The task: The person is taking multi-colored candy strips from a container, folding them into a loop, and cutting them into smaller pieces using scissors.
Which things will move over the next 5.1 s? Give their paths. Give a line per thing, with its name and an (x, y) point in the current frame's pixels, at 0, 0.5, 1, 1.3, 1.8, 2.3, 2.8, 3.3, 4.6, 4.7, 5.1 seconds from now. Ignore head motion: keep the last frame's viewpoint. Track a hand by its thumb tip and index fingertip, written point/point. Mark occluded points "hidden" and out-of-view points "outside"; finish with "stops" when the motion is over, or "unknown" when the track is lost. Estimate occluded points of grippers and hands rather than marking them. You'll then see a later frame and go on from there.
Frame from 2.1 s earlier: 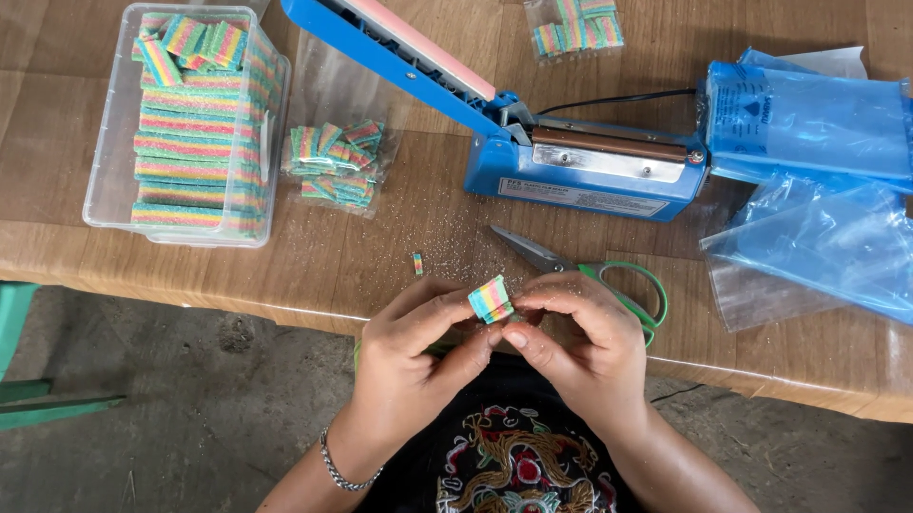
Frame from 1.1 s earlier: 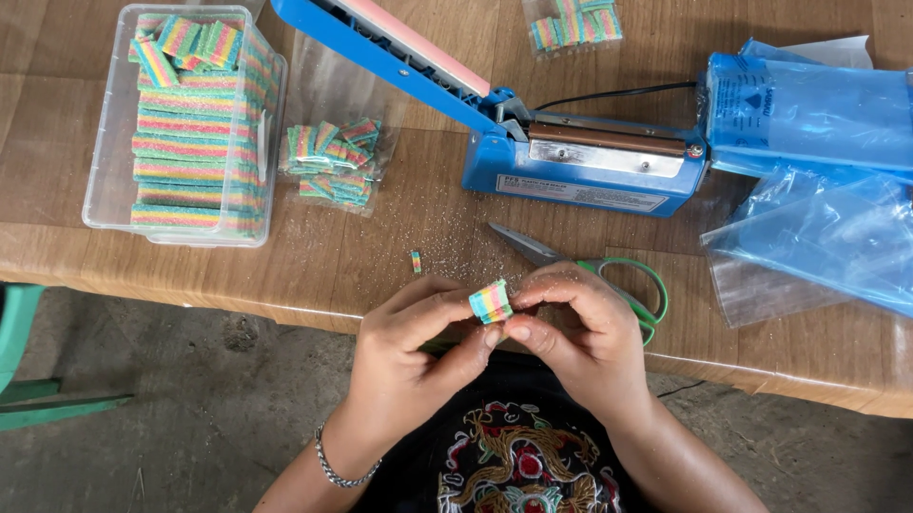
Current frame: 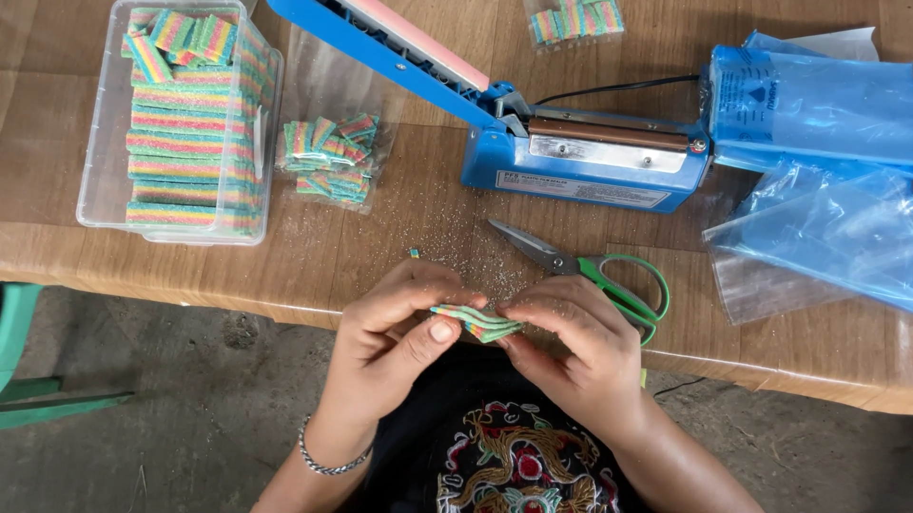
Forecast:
rainbow candy strip: (482, 328) (480, 346) (480, 337) (468, 283) (464, 263) (440, 247) (442, 237) (442, 254) (512, 269) (507, 276) (505, 290)
rainbow candy strip: (472, 318) (475, 332) (468, 326) (462, 276) (458, 255) (433, 243) (364, 212) (154, 186) (164, 177) stops
left hand: (454, 325)/(477, 299) (463, 326)/(459, 303) (448, 328)/(449, 311) (452, 281)/(440, 268) (433, 249)/(429, 220) (379, 233)/(374, 213) (290, 207)/(286, 200) (100, 165)/(92, 164) (495, 286)/(491, 286) (487, 279)/(496, 288) (512, 290)/(495, 265)
right hand: (500, 328)/(507, 311) (500, 339)/(496, 323) (499, 333)/(501, 308) (492, 300)/(472, 274) (501, 284)/(479, 262) (470, 287)/(465, 235) (446, 257)/(448, 233) (453, 273)/(444, 251) (510, 299)/(523, 258) (509, 306)/(518, 268) (514, 310)/(515, 283)

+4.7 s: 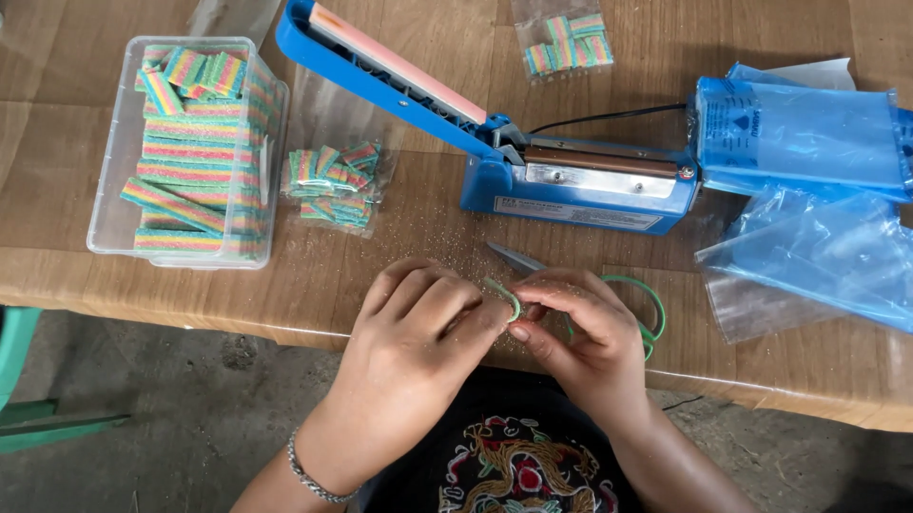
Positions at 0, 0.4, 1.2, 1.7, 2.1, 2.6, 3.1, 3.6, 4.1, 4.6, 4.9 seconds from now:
rainbow candy strip: (509, 301) (507, 314) (496, 314) (489, 300) (497, 305) (497, 311) (488, 312) (490, 319) (492, 326) (484, 334) (488, 334)
left hand: (490, 305)/(499, 313) (514, 315)/(498, 291) (465, 326)/(455, 316) (495, 322)/(466, 323) (492, 332)/(488, 326) (487, 323)/(499, 320) (485, 319)/(488, 313) (490, 336)/(484, 285) (485, 334)/(476, 311) (479, 338)/(473, 316) (483, 345)/(473, 313)
right hand: (511, 329)/(519, 292) (516, 333)/(516, 306) (511, 331)/(514, 311) (504, 322)/(516, 309) (510, 328)/(514, 308) (510, 334)/(512, 308) (500, 342)/(499, 306) (504, 338)/(498, 309) (499, 348)/(500, 313) (493, 353)/(493, 317) (496, 351)/(497, 320)

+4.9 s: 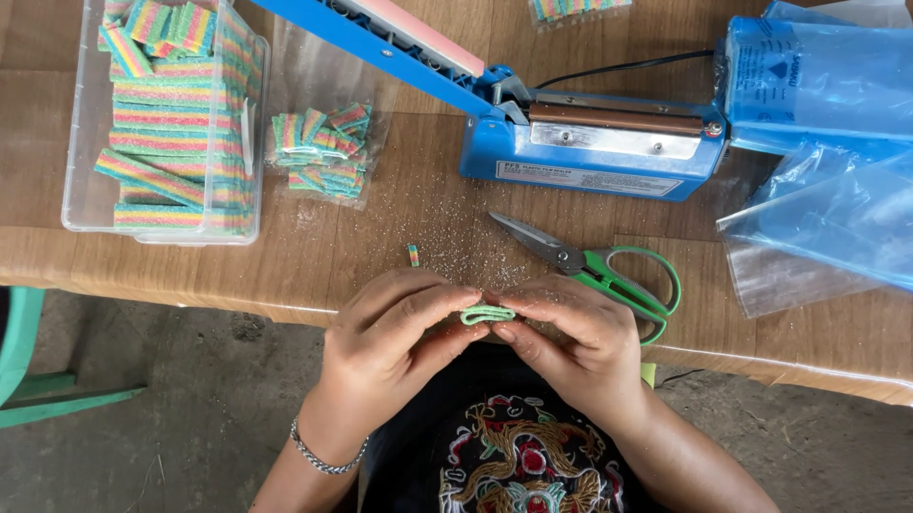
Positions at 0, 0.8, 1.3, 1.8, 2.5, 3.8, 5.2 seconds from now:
green-handled scissors: (588, 265) (588, 265) (588, 265) (588, 265) (588, 265) (588, 267) (585, 390)
rainbow candy strip: (488, 313) (486, 324) (479, 332) (482, 337) (474, 336) (428, 278) (446, 278)
left hand: (483, 326)/(471, 293) (485, 341)/(474, 310) (473, 354)/(472, 307) (475, 347)/(469, 319) (476, 343)/(467, 318) (415, 293)/(422, 279) (434, 295)/(438, 267)
right hand: (497, 331)/(499, 298) (501, 335)/(495, 322) (491, 344)/(496, 318) (487, 350)/(493, 320) (490, 343)/(488, 312) (614, 324)/(620, 272) (639, 438)/(573, 435)

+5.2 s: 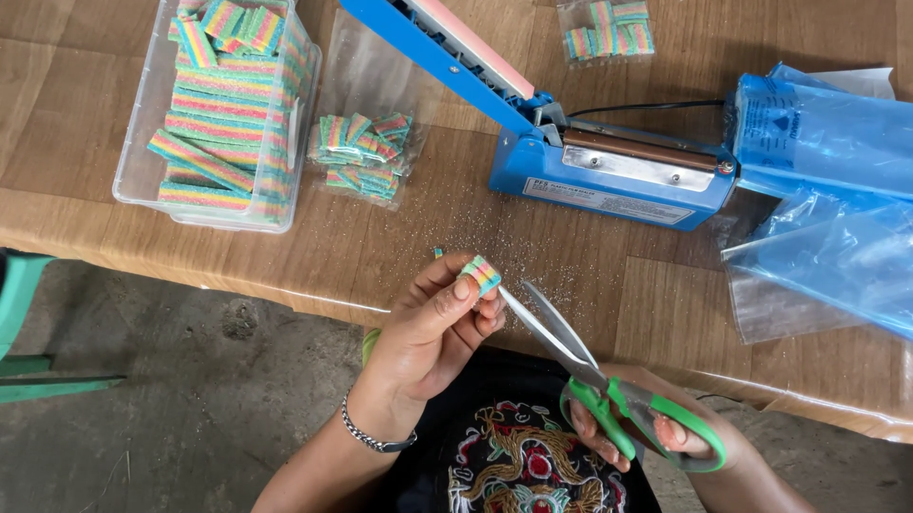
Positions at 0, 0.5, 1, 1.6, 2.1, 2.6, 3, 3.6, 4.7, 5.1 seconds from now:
green-handled scissors: (606, 388) (586, 389) (576, 383) (587, 389) (613, 386) (596, 284) (586, 300) (595, 294) (549, 368) (554, 364)
rainbow candy strip: (481, 275) (488, 286) (487, 289) (491, 301) (495, 300) (518, 300) (531, 312) (503, 291) (481, 259) (482, 259)
left hand: (469, 290)/(474, 265) (478, 299)/(485, 277) (474, 300)/(479, 279) (482, 312)/(489, 290) (481, 312)/(490, 290) (514, 311)/(512, 292) (539, 345)/(530, 282) (485, 295)/(479, 274) (455, 264)/(469, 254) (459, 269)/(463, 252)
right hand: (663, 427)/(588, 433) (621, 435)/(573, 422) (596, 419)/(566, 415) (602, 425)/(589, 423) (650, 425)/(597, 427) (530, 327)/(542, 292) (535, 329)/(547, 305) (563, 348)/(558, 327) (571, 405)/(524, 407) (573, 398)/(534, 406)

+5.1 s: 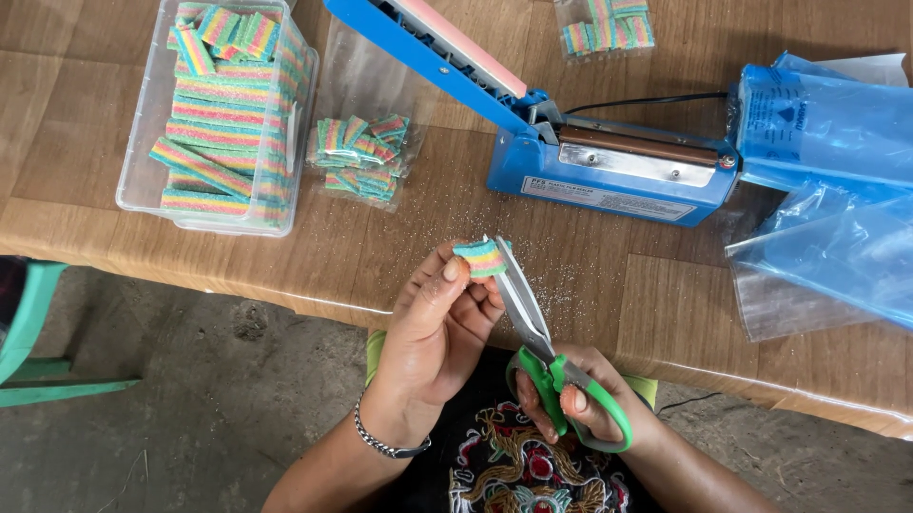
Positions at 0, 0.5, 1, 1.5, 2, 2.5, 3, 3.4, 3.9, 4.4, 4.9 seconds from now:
green-handled scissors: (551, 363) (554, 372) (638, 351) (694, 331) (672, 325) (622, 291) (614, 282) (628, 281) stops
rainbow candy strip: (479, 258) (482, 264) (346, 215) (225, 68) (226, 81) stops
rainbow candy strip: (201, 168) (201, 168) (201, 168) (201, 168) (201, 168) (206, 172) (167, 172) (485, 235) (557, 280) (559, 289) (566, 289)
left hand: (456, 269)/(460, 252) (455, 271)/(465, 253) (325, 224)/(308, 217) (211, 60)/(204, 51) (155, 111)/(145, 98) (147, 175)/(163, 151) (146, 164)/(139, 146) (459, 237)/(460, 234) (546, 345)/(557, 344) (548, 322)/(553, 292) (551, 320)/(559, 294)
right hand: (570, 399)/(533, 405) (568, 404)/(546, 413) (629, 391)/(608, 375) (677, 355)/(655, 346) (655, 353)/(644, 345) (623, 328)/(648, 308) (631, 317)/(654, 285) (535, 335)/(515, 308) (567, 300)/(557, 326) (569, 325)/(549, 307) (557, 332)/(546, 303)

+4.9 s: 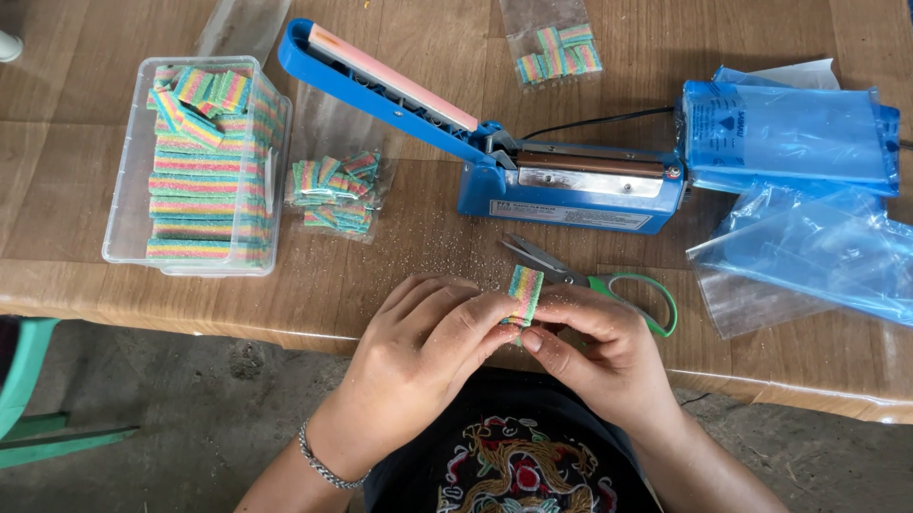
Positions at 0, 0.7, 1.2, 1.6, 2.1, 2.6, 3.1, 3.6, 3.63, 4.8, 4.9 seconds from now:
rainbow candy strip: (524, 296) (516, 302) (513, 303) (516, 331) (532, 330) (518, 329) (521, 332) (517, 337) (517, 337) (527, 338) (525, 339)
left hand: (513, 327)/(513, 301) (513, 332)/(502, 318) (515, 338)/(484, 278) (519, 345)/(515, 318) (515, 348)/(514, 319) (501, 336)/(501, 313) (503, 339)/(505, 315) (498, 338)/(499, 316) (497, 338)/(499, 315) (510, 346)/(512, 310) (518, 359)/(519, 312)
right hand: (523, 338)/(511, 312) (522, 339)/(517, 321) (527, 331)/(534, 318) (526, 337)/(535, 322) (542, 343)/(541, 304) (530, 350)/(533, 313) (532, 342)/(536, 320) (525, 353)/(531, 324) (526, 353)/(530, 323) (527, 354)/(535, 328) (527, 355)/(533, 330)

